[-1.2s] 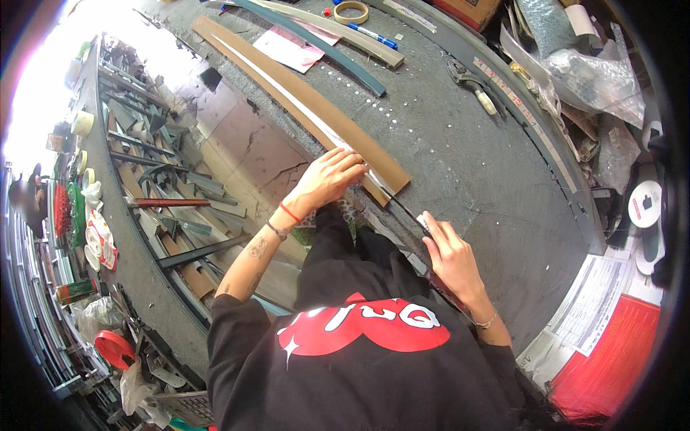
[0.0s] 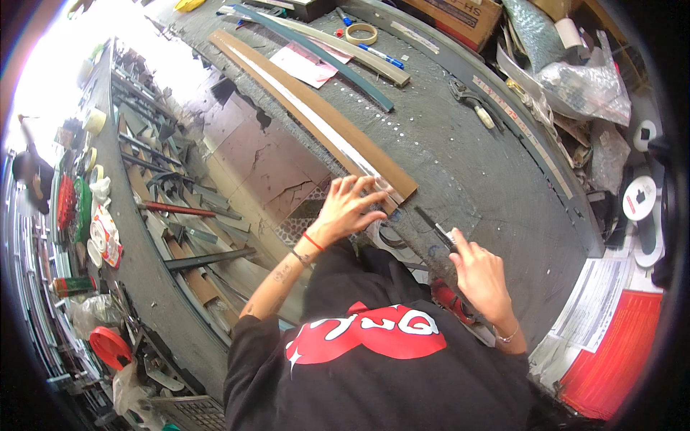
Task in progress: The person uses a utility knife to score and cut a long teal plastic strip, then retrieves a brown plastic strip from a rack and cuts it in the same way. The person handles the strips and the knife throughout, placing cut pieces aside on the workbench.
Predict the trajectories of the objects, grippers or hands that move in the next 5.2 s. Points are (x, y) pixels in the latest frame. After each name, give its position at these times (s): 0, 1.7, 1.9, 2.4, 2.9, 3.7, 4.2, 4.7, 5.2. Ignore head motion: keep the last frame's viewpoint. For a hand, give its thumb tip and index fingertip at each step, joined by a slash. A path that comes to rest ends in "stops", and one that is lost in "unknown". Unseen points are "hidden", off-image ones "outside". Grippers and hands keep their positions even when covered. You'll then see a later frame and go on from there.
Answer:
white utility knife: (446, 237) (409, 217) (393, 198) (355, 156) (349, 150) (337, 143) (343, 139) (326, 122) (286, 87)
long brown plastic strip with shiny edge: (302, 114) (331, 132) (320, 120) (309, 110) (311, 107) (309, 102) (311, 101) (306, 103) (302, 100)
long brown plastic strip: (321, 108) (351, 119) (343, 107) (330, 95) stops
left hand: (382, 216)/(387, 192) (394, 214)/(374, 203) (398, 219)/(375, 205) (395, 218)/(387, 194) (374, 202)/(370, 183) (359, 183)/(351, 165) (356, 178)/(353, 157) (345, 175)/(346, 148) (324, 137)/(321, 109)
right hand: (454, 254)/(457, 225) (394, 203)/(397, 206) (374, 179)/(377, 184) (334, 140)/(341, 147) (336, 142)/(342, 147) (324, 131)/(329, 139) (329, 128)/(333, 137) (310, 111)/(314, 118) (274, 79)/(278, 84)

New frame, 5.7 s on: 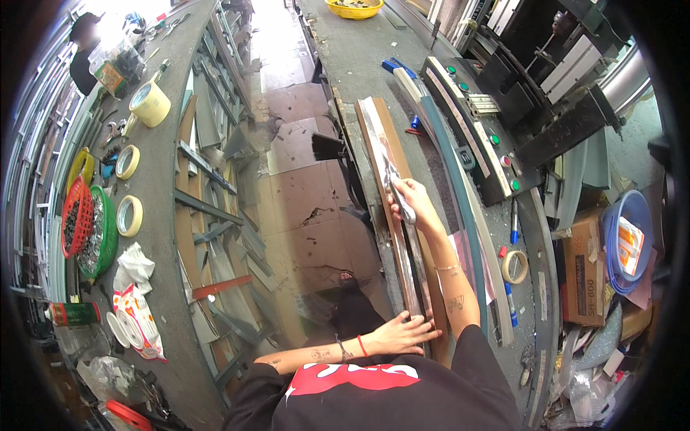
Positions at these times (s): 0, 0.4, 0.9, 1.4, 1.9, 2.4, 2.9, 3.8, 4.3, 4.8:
white utility knife: (400, 197) (378, 126) (462, 227) (460, 360) (478, 408) (491, 424) (489, 425) (477, 424) (475, 429) outside
long brown plastic strip with shiny edge: (397, 226) (391, 217) (400, 220) (382, 256) stops
black knife blade slider: hidden hidden hidden (465, 369) (479, 415) outside outside outside outside outside
left hand: (420, 352)/(439, 331) (407, 342)/(424, 334) (438, 333)/(448, 311) (470, 367)/(471, 362) (490, 415)/(483, 413) (498, 416)/(501, 421) outside/(490, 428) (478, 415)/(489, 413) outside/(482, 425) outside
right hand: (395, 179)/(393, 187) (372, 112)/(371, 122) (462, 223)/(463, 201) (468, 381)/(440, 370) (485, 410)/(464, 414) outside outside outside outside outside

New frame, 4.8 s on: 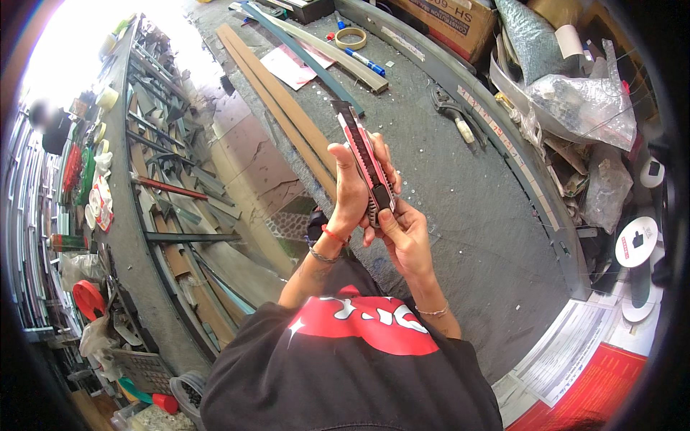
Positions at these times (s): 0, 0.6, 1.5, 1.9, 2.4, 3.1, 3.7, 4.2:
white utility knife: (364, 164) (359, 164) (304, 83) (398, 149) (393, 153) (388, 144) (403, 146) (403, 146)
small black knife end cap: (383, 219) (374, 219) (455, 251) (459, 170) stops
black knife blade slider: (381, 197) (369, 181) (308, 96) (402, 164) (396, 171) (406, 202) (491, 235) (459, 263)
left hand: (322, 151)/(379, 164) (321, 137)/(371, 153) (269, 63)/(308, 66) (379, 119)/(408, 144) (374, 120)/(402, 144) (364, 108)/(395, 127) (391, 120)/(395, 107) (457, 282)/(461, 256)
right hand: (385, 210)/(369, 201) (382, 205)/(367, 205) (452, 255)/(450, 248) (425, 165)/(408, 173) (399, 164)/(385, 157) (408, 193)/(402, 200) (490, 249)/(489, 234) (466, 277)/(446, 258)

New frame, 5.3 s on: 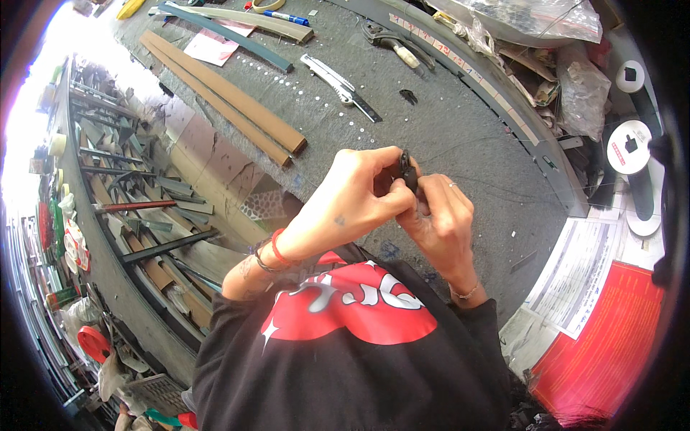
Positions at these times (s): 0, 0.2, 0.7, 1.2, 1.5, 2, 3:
black knife blade slider: (408, 172) (397, 170) (382, 165) (377, 157) (381, 156) (409, 179) (400, 182)
left hand: (395, 187)/(406, 180) (389, 188)/(398, 183) (383, 177)/(387, 177) (382, 165)/(392, 159) (387, 172)/(394, 158) (400, 197)/(405, 160) (396, 196)/(390, 181)
right hand: (393, 196)/(416, 194) (385, 197)/(409, 195) (378, 190)/(396, 190) (384, 182)/(399, 169) (402, 173)/(397, 156) (420, 174)/(410, 172) (402, 166)/(405, 182)

